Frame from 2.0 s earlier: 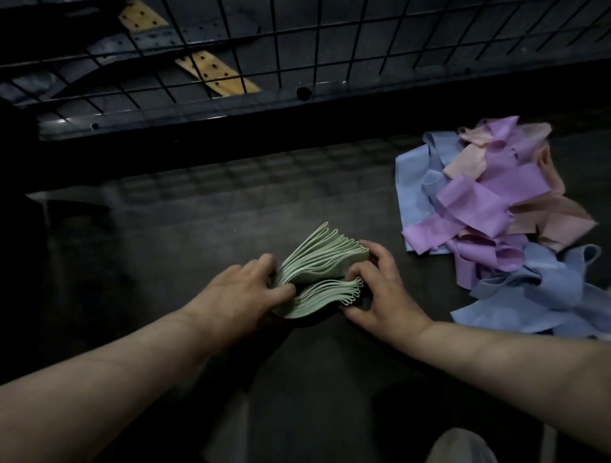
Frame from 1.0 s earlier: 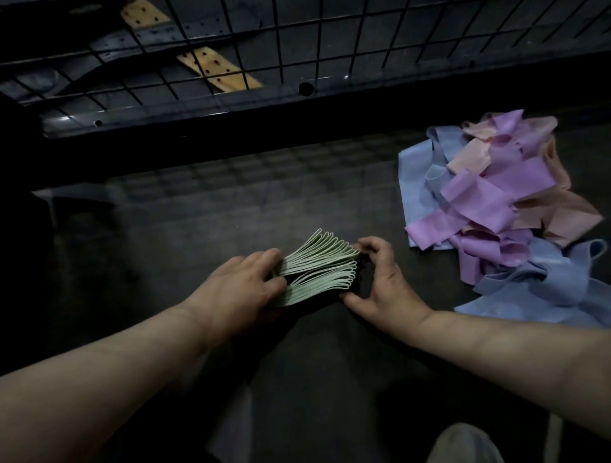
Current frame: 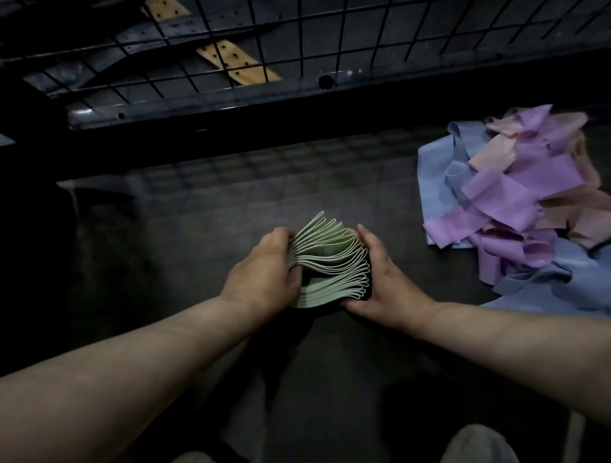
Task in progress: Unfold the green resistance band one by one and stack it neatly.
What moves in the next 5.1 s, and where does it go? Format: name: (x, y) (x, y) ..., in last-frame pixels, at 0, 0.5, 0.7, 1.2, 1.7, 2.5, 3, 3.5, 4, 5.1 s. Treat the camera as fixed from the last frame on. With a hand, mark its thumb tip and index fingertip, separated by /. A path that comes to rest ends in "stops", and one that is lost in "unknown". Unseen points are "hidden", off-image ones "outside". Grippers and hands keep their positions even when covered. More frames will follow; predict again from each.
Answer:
stack of green resistance bands: (325, 264) (331, 268) (333, 270) (339, 271) (345, 275) (339, 277) (329, 281) (316, 280) (317, 278) (312, 289)
left hand: (300, 264)/(296, 238) (325, 272)/(312, 245) (331, 261)/(318, 249) (346, 256)/(331, 245) (350, 263)/(338, 243) (336, 272)/(333, 212) (317, 284)/(315, 241) (291, 324)/(285, 285) (288, 315)/(283, 288) (301, 297)/(287, 295)
right hand: (340, 302)/(357, 225) (335, 302)/(356, 224) (334, 303)/(360, 223) (335, 305)/(359, 222) (340, 306)/(357, 227) (343, 302)/(340, 240) (343, 299)/(337, 254) (342, 301)/(338, 257) (338, 299)/(335, 258) (334, 282)/(345, 268)

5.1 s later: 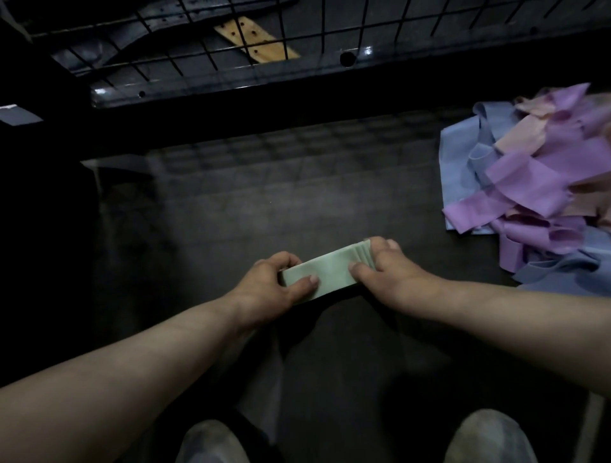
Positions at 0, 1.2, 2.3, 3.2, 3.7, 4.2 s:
stack of green resistance bands: (327, 270) (277, 273) (174, 203) (166, 196) (170, 198) (171, 202)
left hand: (317, 278)/(303, 276) (272, 311)/(257, 256) (172, 228)/(167, 193) (171, 225)/(170, 188) (175, 227)/(167, 186) (169, 222)/(165, 188)
right hand: (350, 264)/(361, 251) (325, 283)/(310, 257) (206, 203)/(231, 174) (214, 202)/(204, 173) (207, 197)/(208, 168) (226, 221)/(209, 185)

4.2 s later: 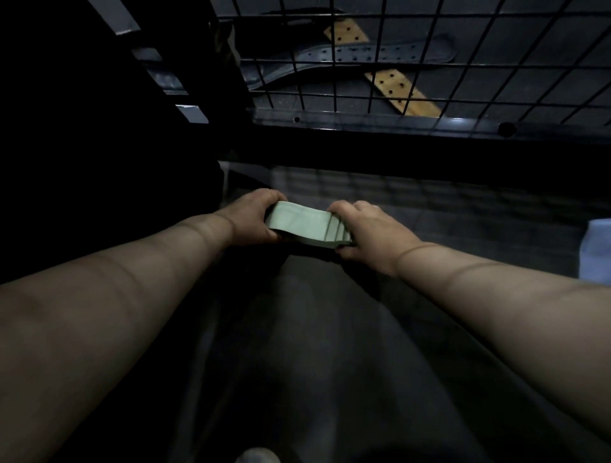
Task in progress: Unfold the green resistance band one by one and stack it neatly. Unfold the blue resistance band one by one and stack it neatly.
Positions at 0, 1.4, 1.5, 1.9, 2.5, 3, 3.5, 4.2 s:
stack of green resistance bands: (307, 224) (324, 230) (325, 228) (316, 227) (318, 228) (315, 226) (281, 221) (281, 221)
blue resistance band: (597, 256) (597, 256) (597, 256) (597, 256) (597, 256) (597, 256) (597, 256) outside
left hand: (282, 237)/(286, 204) (331, 246)/(327, 200) (333, 252)/(331, 197) (295, 215)/(291, 189) (311, 245)/(314, 211) (325, 245)/(322, 200) (440, 297)/(449, 249) (546, 414)/(511, 356)
right hand: (339, 253)/(331, 214) (324, 243)/(326, 210) (330, 236)/(331, 214) (335, 234)/(334, 212) (333, 236)/(334, 212) (345, 232)/(358, 196) (596, 315)/(597, 279) outside

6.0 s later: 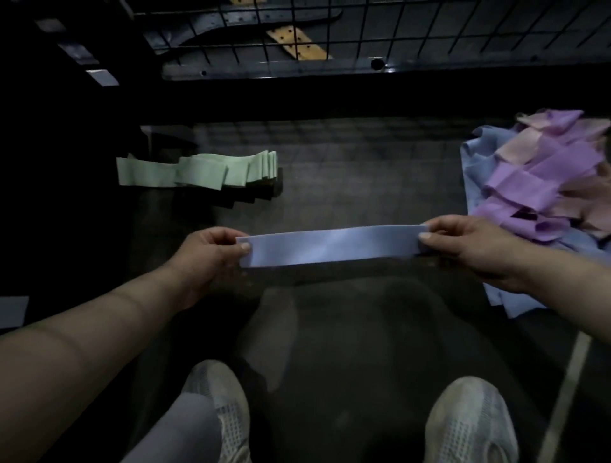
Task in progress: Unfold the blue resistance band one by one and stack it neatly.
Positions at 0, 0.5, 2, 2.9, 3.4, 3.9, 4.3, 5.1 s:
blue resistance band: (332, 245) (336, 285) (387, 251) (346, 264) (331, 268) stops
blue resistance band: hidden hidden hidden hidden (489, 277) (448, 213) (432, 214) (423, 218)
left hand: (250, 249)/(250, 245) (246, 299)/(260, 297) (303, 289)/(289, 282) (248, 269)/(244, 262) (259, 262)/(248, 235) (317, 266)/(321, 245) (346, 260)/(360, 244) (387, 241)/(397, 227)
right hand: (419, 239)/(415, 236) (428, 285)/(407, 278) (421, 240)/(415, 240) (501, 298)/(480, 261) (475, 265)/(480, 264) (450, 235)/(444, 216) (443, 226)/(440, 200) (420, 198)/(385, 167)

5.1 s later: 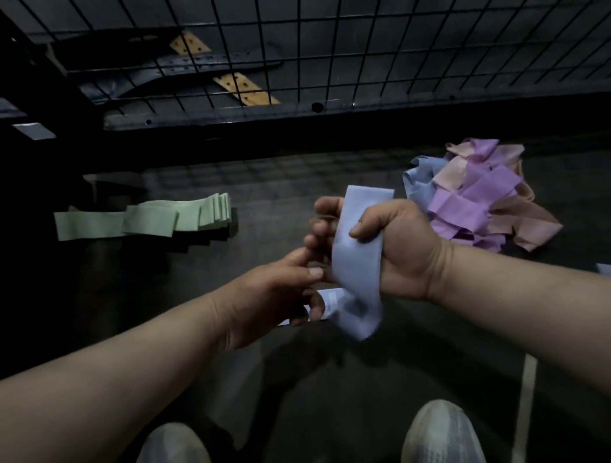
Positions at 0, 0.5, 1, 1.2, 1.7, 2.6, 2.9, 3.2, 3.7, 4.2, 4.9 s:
blue resistance band: (359, 260) (334, 257) (293, 271) (288, 280) (295, 237) (278, 312) (273, 315) (272, 314) (275, 313) (280, 311) (280, 311)
blue resistance band: (446, 302) (446, 302) (446, 302) (446, 302) (446, 302) (446, 302) (446, 302) (446, 302) (446, 302) (378, 259) (382, 226)
left hand: (329, 284)/(341, 266) (320, 315)/(337, 297) (294, 284)/(306, 256) (287, 273)/(301, 259) (270, 278)/(284, 234) (225, 319)/(216, 310) (207, 313)/(202, 306) (209, 332)/(198, 295) (208, 333)/(207, 301) (211, 336)/(209, 300) (286, 306)/(288, 273)
right hand: (354, 241)/(319, 214) (340, 166)/(318, 165) (324, 218)/(320, 247) (332, 295)/(303, 236) (313, 221)/(302, 220) (363, 293)/(358, 289) (354, 310)/(355, 308) (351, 320)/(346, 281) (347, 320)/(345, 289) (386, 263)/(393, 245) (385, 202)/(381, 198)

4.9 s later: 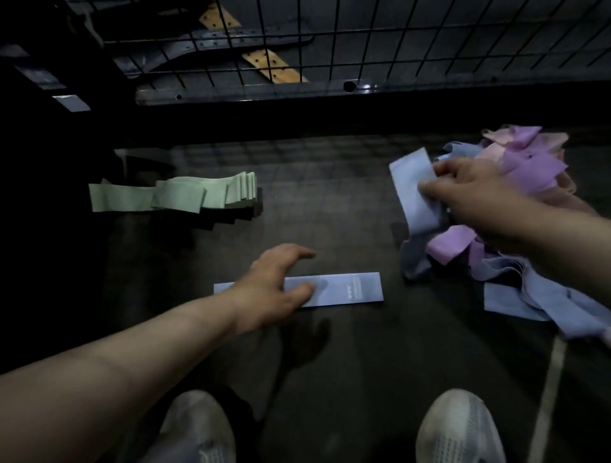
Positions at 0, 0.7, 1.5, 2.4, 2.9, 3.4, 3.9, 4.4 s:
blue resistance band: (420, 208) (353, 235) (319, 237) (312, 252) (298, 296) (300, 292) (305, 289) (297, 292)
left hand: (313, 285)/(314, 254) (319, 296)/(325, 279) (278, 244)/(290, 223) (263, 289)/(256, 282) (228, 292)/(226, 287) (223, 289)/(223, 277) (241, 313)/(242, 273) (222, 295)/(212, 285)
right hand: (420, 185)/(417, 182) (393, 167)/(372, 165) (371, 231)/(377, 215) (366, 212)/(370, 202) (373, 291)/(379, 282) (372, 282)/(369, 269) (366, 300)/(360, 265) (374, 287)/(380, 278)

